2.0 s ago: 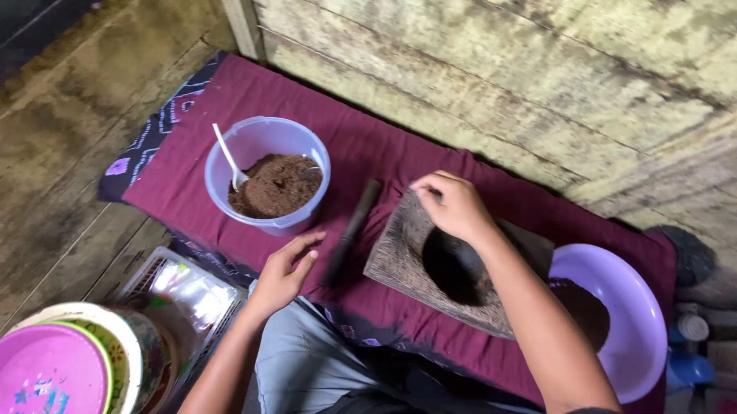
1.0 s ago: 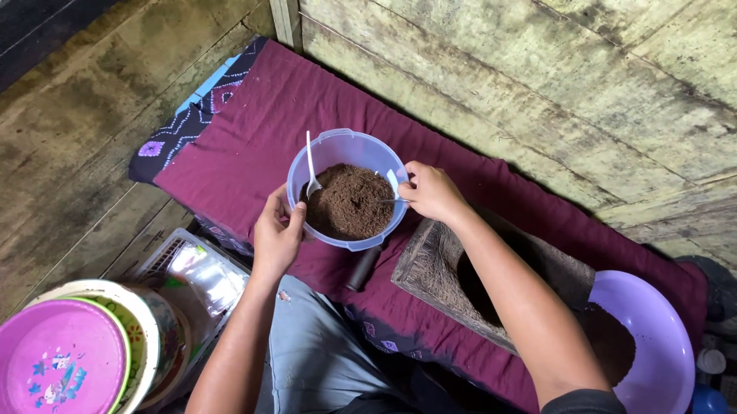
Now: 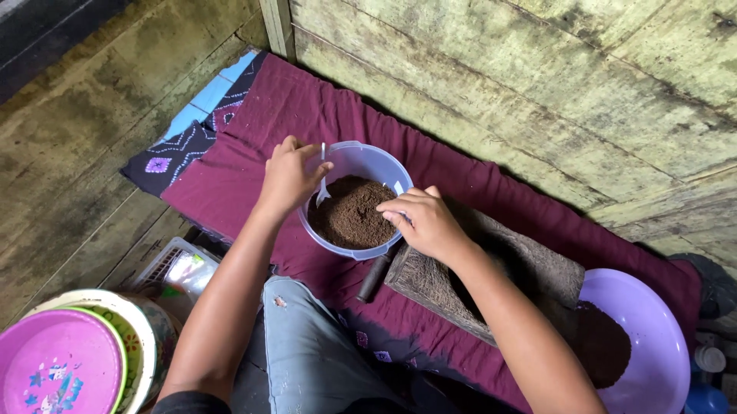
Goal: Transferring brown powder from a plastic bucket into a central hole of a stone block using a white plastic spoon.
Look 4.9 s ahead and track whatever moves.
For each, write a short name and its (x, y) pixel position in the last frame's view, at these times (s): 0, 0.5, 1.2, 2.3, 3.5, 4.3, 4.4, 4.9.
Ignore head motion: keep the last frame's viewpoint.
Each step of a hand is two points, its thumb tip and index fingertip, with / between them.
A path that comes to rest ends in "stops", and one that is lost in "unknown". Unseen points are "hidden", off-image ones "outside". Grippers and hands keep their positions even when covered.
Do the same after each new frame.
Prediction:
white plastic spoon: (322, 176) (327, 199) hidden (303, 216) (301, 201) (320, 229) (325, 234) (339, 203)
metal spoon: (398, 215) (392, 210) (372, 193) (392, 195) (389, 180) (394, 220) (397, 224) (403, 206)
left hand: (328, 168)/(321, 153) (323, 194)/(324, 194) (315, 187)/(309, 195) (315, 206)/(307, 218) (304, 188)/(301, 199) (316, 212)/(310, 222) (317, 211)/(310, 223) (324, 209)/(316, 220)
right hand: (386, 212)/(379, 211) (402, 212)/(401, 218) (390, 190)/(383, 192) (404, 203)/(403, 205) (409, 172)/(402, 173) (401, 217)/(399, 218) (402, 218)/(400, 220) (406, 212)/(403, 211)

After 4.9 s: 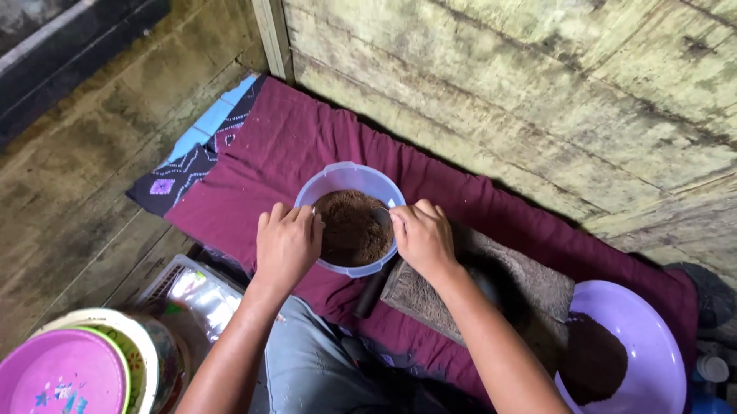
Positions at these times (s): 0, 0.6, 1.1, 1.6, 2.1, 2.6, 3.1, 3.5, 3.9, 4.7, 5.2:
white plastic spoon: (316, 214) (320, 209) (310, 213) (314, 213) (311, 211) (310, 215) (314, 223) (314, 212) (320, 194) (321, 219) (317, 206)
metal spoon: (385, 214) (345, 203) (383, 221) (356, 246) (361, 228) (366, 211) (375, 210) (357, 234) (362, 187) (381, 218) (374, 227)
left hand: (317, 216)/(309, 226) (319, 210)/(316, 215) (314, 217)/(306, 230) (319, 218)/(309, 229) (315, 213)/(306, 224) (310, 214)/(301, 225) (313, 216)/(303, 231) (312, 212)/(306, 221) (318, 195)/(313, 199) (323, 225)/(313, 235) (321, 209)/(313, 219)
right hand: (398, 217)/(395, 217) (362, 205)/(354, 203) (385, 215)/(389, 222) (354, 230)/(364, 241) (360, 218)/(363, 222) (369, 217)/(367, 218) (388, 217)/(384, 214) (369, 232)/(362, 234) (373, 188)/(367, 189) (378, 219)/(385, 231) (379, 195)/(382, 218)

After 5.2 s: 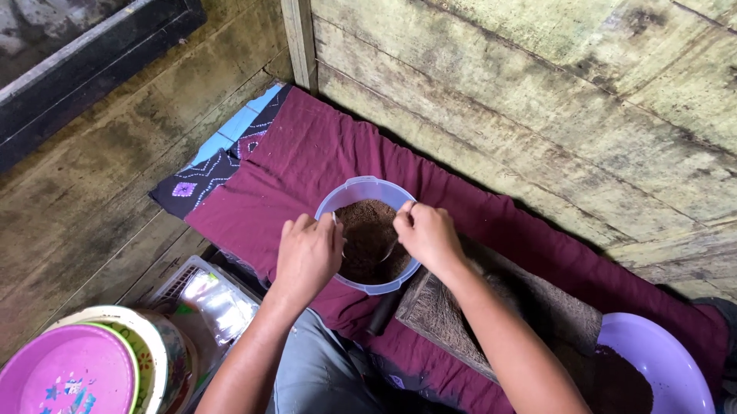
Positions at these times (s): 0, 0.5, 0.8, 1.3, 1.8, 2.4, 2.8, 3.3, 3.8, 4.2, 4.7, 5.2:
white plastic spoon: (336, 222) (326, 212) (337, 219) (341, 208) (338, 235) (337, 222) (328, 247) (322, 215) (326, 224) (338, 238) (326, 212) (337, 220)
metal spoon: (391, 245) (400, 216) (390, 209) (386, 211) (390, 240) (389, 222) (409, 232) (367, 262) (354, 217) (392, 233) (400, 210) (376, 215)
left hand: (340, 225)/(331, 235) (325, 210)/(318, 217) (334, 213)/(328, 221) (337, 211)/(335, 211) (340, 235)/(332, 243) (333, 216)/(327, 222) (325, 243)/(316, 251) (322, 212)/(314, 223) (330, 228)/(320, 239) (336, 230)/(327, 239) (327, 215)/(319, 225) (334, 219)/(333, 218)
right hand: (398, 214)/(399, 237) (411, 199)/(411, 204) (404, 205)/(398, 206) (384, 214)/(374, 206) (399, 235)/(397, 240) (394, 219)/(390, 223) (414, 235)/(413, 235) (383, 252)/(377, 263) (363, 218)/(358, 218) (395, 230)/(394, 242) (405, 201)/(407, 203) (379, 216)/(376, 216)

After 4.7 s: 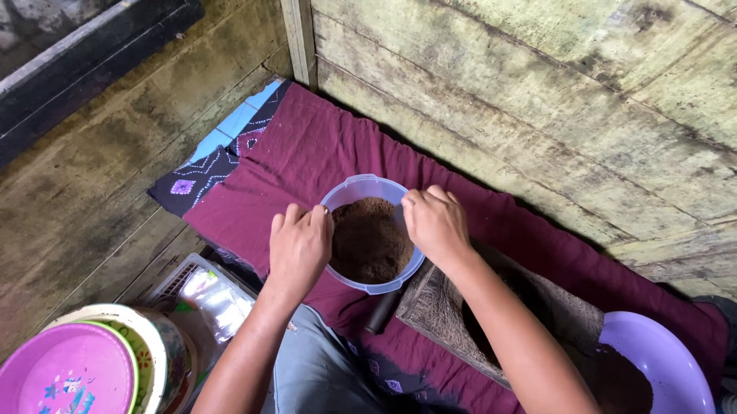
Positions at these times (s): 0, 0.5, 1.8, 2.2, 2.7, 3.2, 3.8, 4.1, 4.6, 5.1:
white plastic spoon: (328, 213) (339, 221) (339, 198) (334, 198) (371, 218) (354, 195) (354, 206) (347, 199) (343, 242) (342, 202)
metal spoon: (403, 210) (379, 216) (372, 229) (366, 227) (401, 236) (399, 216) (392, 229) (387, 219) (411, 230) (396, 213)
left hand: (329, 216)/(322, 226) (337, 220)/(336, 219) (336, 204)/(331, 210) (332, 206)/(326, 210) (369, 220)/(363, 224) (354, 202)/(347, 205) (356, 212)/(348, 217) (349, 207)/(340, 210) (342, 230)/(332, 239) (343, 211)/(336, 214)
right hand: (408, 201)/(410, 204) (382, 217)/(378, 217) (374, 217)/(370, 226) (371, 212)/(366, 221) (405, 236)/(392, 227) (409, 210)/(395, 206) (392, 227)/(393, 229) (388, 217)/(381, 220) (414, 228)/(419, 242) (398, 211)/(401, 220)

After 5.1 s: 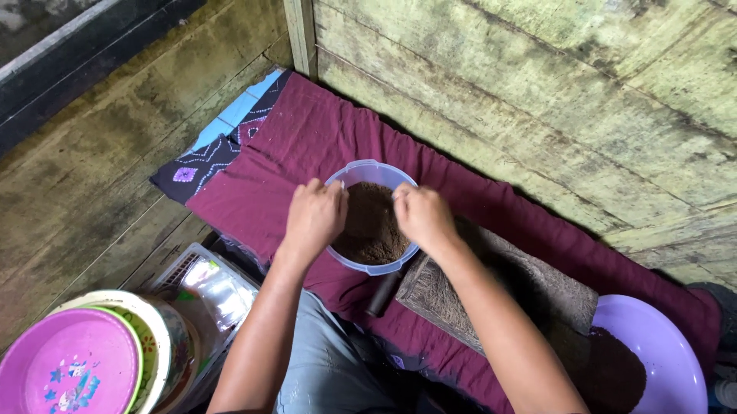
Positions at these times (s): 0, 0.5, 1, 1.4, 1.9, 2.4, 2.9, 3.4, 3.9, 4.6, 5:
white plastic spoon: (343, 186) (350, 203) (343, 207) (342, 198) (345, 199) (347, 207) (341, 198) (347, 194) (345, 211) (347, 206) (349, 200)
metal spoon: (397, 198) (401, 210) (399, 213) (414, 207) (389, 211) (399, 218) (404, 210) (395, 200) (394, 221) (395, 228) (392, 229)
left hand: (345, 196)/(338, 199) (356, 204)/(347, 212) (343, 213)/(334, 219) (343, 205)/(333, 215) (347, 204)/(339, 212) (351, 208)/(342, 217) (336, 201)/(334, 201) (344, 192)/(341, 193) (343, 211)/(336, 218) (347, 216)/(340, 223) (349, 210)/(342, 216)
right hand: (399, 196)/(402, 205) (398, 210)/(396, 213) (406, 215)/(400, 216) (414, 207)/(423, 227) (394, 207)/(390, 211) (403, 215)/(398, 218) (405, 205)/(396, 200) (398, 202)/(393, 200) (402, 223)/(398, 225) (392, 219)/(399, 232) (391, 213)/(395, 230)

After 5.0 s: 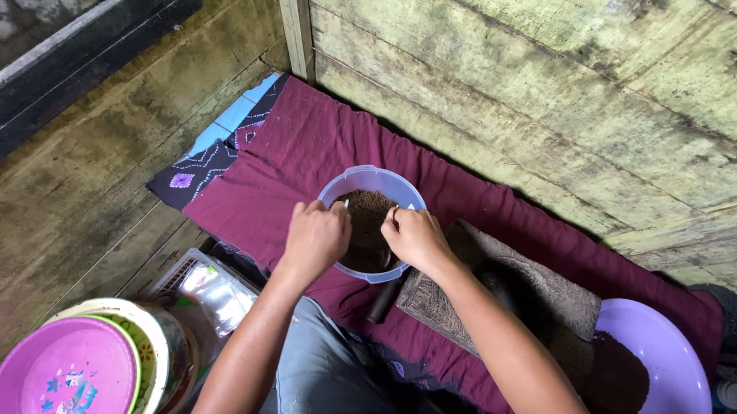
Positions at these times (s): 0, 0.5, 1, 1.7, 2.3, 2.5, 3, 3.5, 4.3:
white plastic spoon: (347, 206) (341, 200) (336, 199) (344, 207) (334, 211) (337, 213) (335, 210) (337, 217) (331, 214)
metal spoon: (390, 235) (406, 202) (411, 206) (393, 217) (409, 217) (404, 218) (392, 212) (401, 226) (399, 210)
left hand: (346, 216)/(339, 221) (343, 206)/(336, 210) (338, 206)/(331, 212) (346, 214)/(339, 218) (335, 220)/(329, 227) (339, 217)/(333, 220) (338, 215)/(330, 218) (339, 223)/(332, 233) (327, 220)/(324, 222)
right hand: (390, 218)/(394, 235) (405, 202)/(402, 216) (412, 204)/(414, 213) (395, 219)/(391, 219) (406, 226)/(409, 234) (404, 218)/(404, 235) (404, 221)/(397, 216) (401, 228)/(407, 248) (407, 209)/(397, 204)

